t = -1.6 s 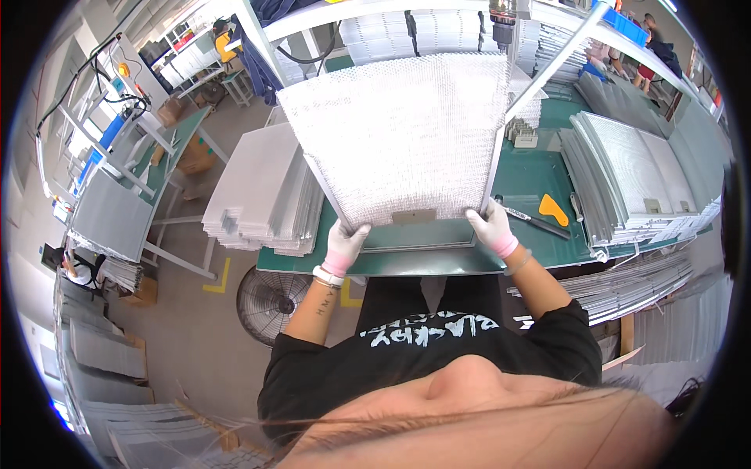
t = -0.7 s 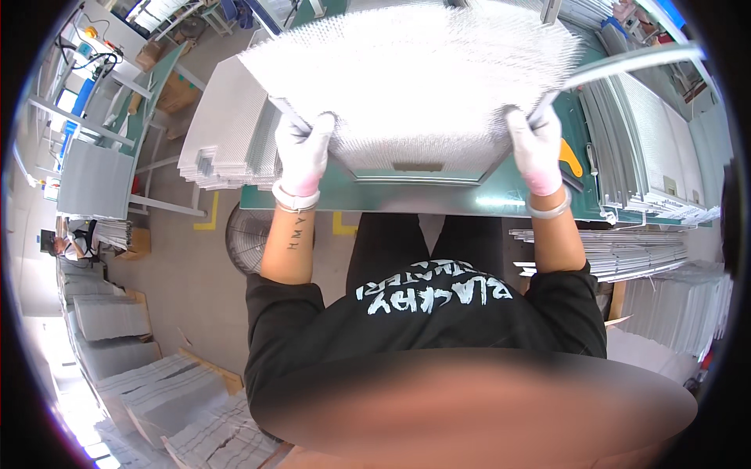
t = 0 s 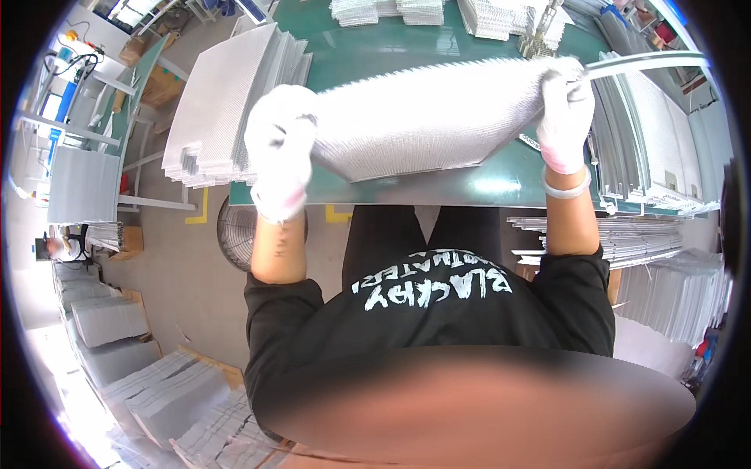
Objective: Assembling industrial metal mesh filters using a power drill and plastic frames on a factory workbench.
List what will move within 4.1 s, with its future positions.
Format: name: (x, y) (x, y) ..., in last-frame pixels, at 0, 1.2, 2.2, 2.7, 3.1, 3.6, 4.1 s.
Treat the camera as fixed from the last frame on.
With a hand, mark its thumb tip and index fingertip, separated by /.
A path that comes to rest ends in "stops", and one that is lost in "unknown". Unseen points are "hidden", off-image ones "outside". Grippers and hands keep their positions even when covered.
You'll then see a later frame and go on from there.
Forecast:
framed metal mesh filter: (422, 121) (412, 103) (429, 128) (443, 256) (440, 250) (438, 190) (428, 131)
left hand: (302, 122)/(302, 104) (303, 90)/(285, 85) (316, 163)/(313, 157) (357, 200)/(380, 184) (434, 186)/(450, 164) (359, 164)/(393, 156) (318, 145)/(313, 138)
right hand: (542, 78)/(540, 68) (453, 138)/(520, 88) (547, 101)/(544, 97) (555, 260)/(546, 248) (554, 254)/(545, 249) (554, 156)/(549, 142) (548, 110)/(537, 110)

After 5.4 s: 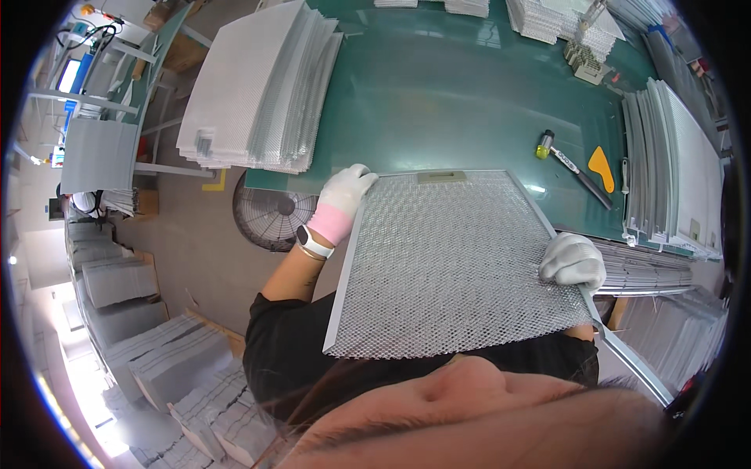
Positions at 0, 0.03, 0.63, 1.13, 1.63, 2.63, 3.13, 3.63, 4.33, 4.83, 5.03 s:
framed metal mesh filter: (448, 260) (448, 260) (449, 259) (461, 259) (466, 255) (438, 264) (435, 260) (439, 230) (462, 107) (463, 107) (467, 115)
yellow plastic scraper: (601, 168) (601, 168) (601, 168) (601, 168) (597, 161) (390, 154) (383, 167) (532, 99) (569, 138) (597, 176) (597, 176)
left hand: (365, 188)/(374, 179) (365, 188)/(374, 179) (368, 183)/(371, 177) (339, 284)/(361, 275) (343, 309)/(359, 300) (314, 308)/(349, 301) (329, 292)/(348, 280) (328, 260)/(337, 228) (338, 68)/(334, 56) (335, 60)/(326, 78) (345, 75)/(344, 75)
right hand: (594, 292)/(557, 281) (595, 293)/(558, 280) (603, 268)/(566, 269) (575, 276)/(575, 246) (606, 179)/(613, 163) (400, 158)/(404, 153) (389, 170)/(399, 165) (544, 86)/(548, 73) (595, 92)/(600, 79) (602, 94)/(597, 49) (588, 106)/(577, 69)

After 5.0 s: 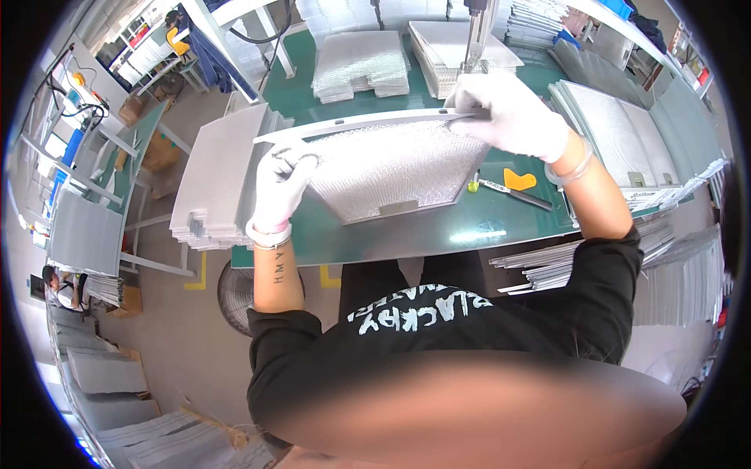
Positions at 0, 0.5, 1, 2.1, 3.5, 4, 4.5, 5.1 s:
framed metal mesh filter: (387, 164) (376, 173) (370, 163) (383, 171) (367, 146) stops
mallet with black handle: (507, 191) (507, 191) (507, 191) (507, 191) (593, 124) (619, 106) (510, 186) (505, 188)
power drill with screw feeder: (478, 14) (478, 14) (478, 14) (478, 14) (478, 14) (478, 14) (478, 14) (453, 54)
left hand: (303, 157)/(303, 156) (317, 156)/(300, 143) (311, 135)/(282, 127) (305, 146)/(281, 132) (470, 149)/(459, 97) (470, 137)/(458, 89) (477, 141)/(469, 115) (469, 125)/(459, 128)
right hand: (466, 125)/(451, 105) (425, 130)/(387, 116) (402, 120)/(347, 107) (328, 141)/(320, 123) (593, 165)/(601, 121) (607, 151)/(613, 106) (524, 193)/(517, 167) outside

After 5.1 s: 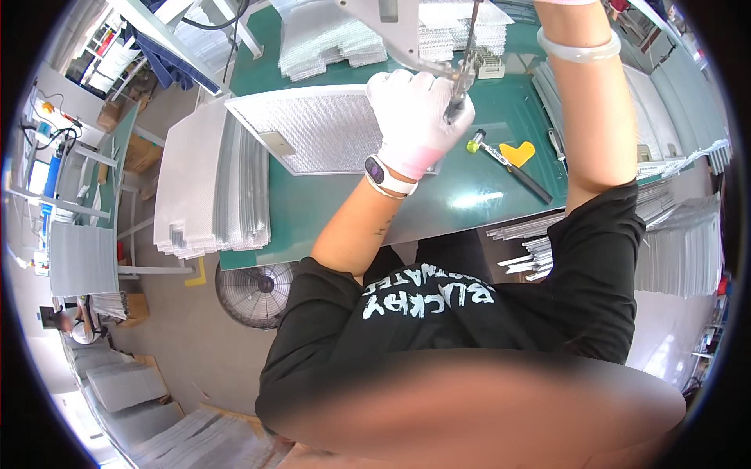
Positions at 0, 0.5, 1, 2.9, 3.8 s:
framed metal mesh filter: (340, 129) (338, 126) (327, 138) (444, 261) (432, 265)
power drill with screw feeder: (434, 18) (398, 12) (362, 43) (447, 107) (538, 100)
left hand: (459, 98)/(447, 102) (458, 102)/(455, 95) (462, 120)/(454, 108) (438, 242)/(430, 224) (453, 252)/(436, 242)

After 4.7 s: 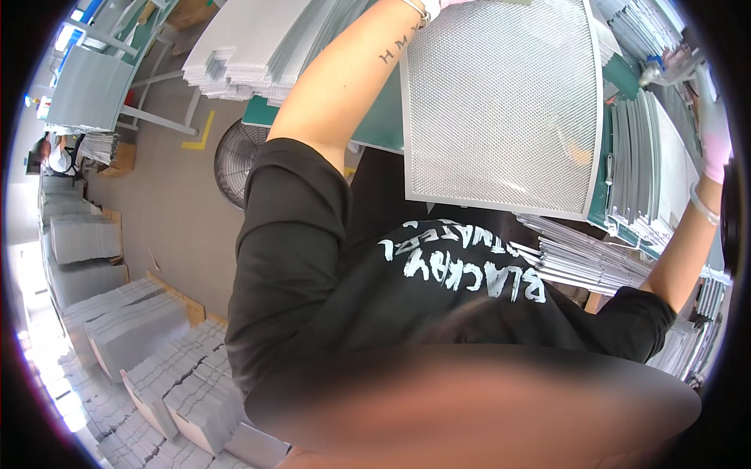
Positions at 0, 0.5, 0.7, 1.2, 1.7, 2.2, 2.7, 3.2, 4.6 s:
framed metal mesh filter: (499, 106) (493, 138) (493, 145) (580, 179) (673, 182) (669, 164) stops
fine notched mesh sheet: (235, 33) (235, 33) (235, 33) (235, 33) outside outside (458, 91) (446, 94) (446, 97)
shiny notched mesh sheet: hidden hidden hidden outside outside outside outside outside (452, 88)
left hand: outside (551, 104)/(531, 87) (550, 113)/(534, 93) (306, 26)/outside (273, 50)/(238, 41) (192, 24)/(201, 2) (429, 125)/(430, 97) (419, 135)/(404, 98) (405, 110)/(387, 75)

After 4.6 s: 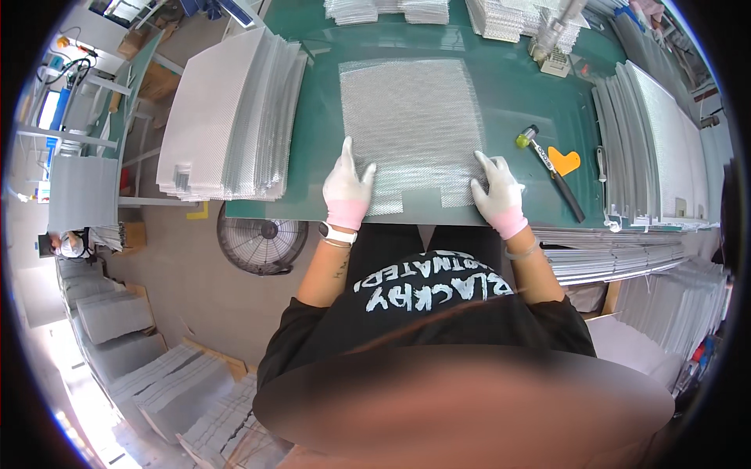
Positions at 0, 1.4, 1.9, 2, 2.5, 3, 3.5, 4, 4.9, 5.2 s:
coarse notched mesh sheet: hidden outside outside outside (407, 78) (414, 115) (412, 118) (412, 142) (417, 141) (419, 151)
gray plastic latch: hidden hidden hidden hidden hidden hidden hidden (554, 63) (434, 231) (431, 232)
left hand: (373, 166)/(346, 136) (368, 164)/(339, 133) (397, 177)/(396, 157) (421, 182)/(424, 160) (348, 154)/(323, 125) (386, 165)/(360, 132) (383, 164)/(360, 133) (383, 190)/(384, 157) (403, 217)/(410, 217) (401, 226)/(409, 228)
right hand: (476, 181)/(479, 152) outside (570, 8)/(595, 5) (548, 42)/(584, 26) (493, 164)/(525, 114) (473, 169)/(500, 128) (475, 163)/(487, 132) (553, 77)/(558, 64) (441, 233)/(435, 231) (440, 231)/(435, 232)

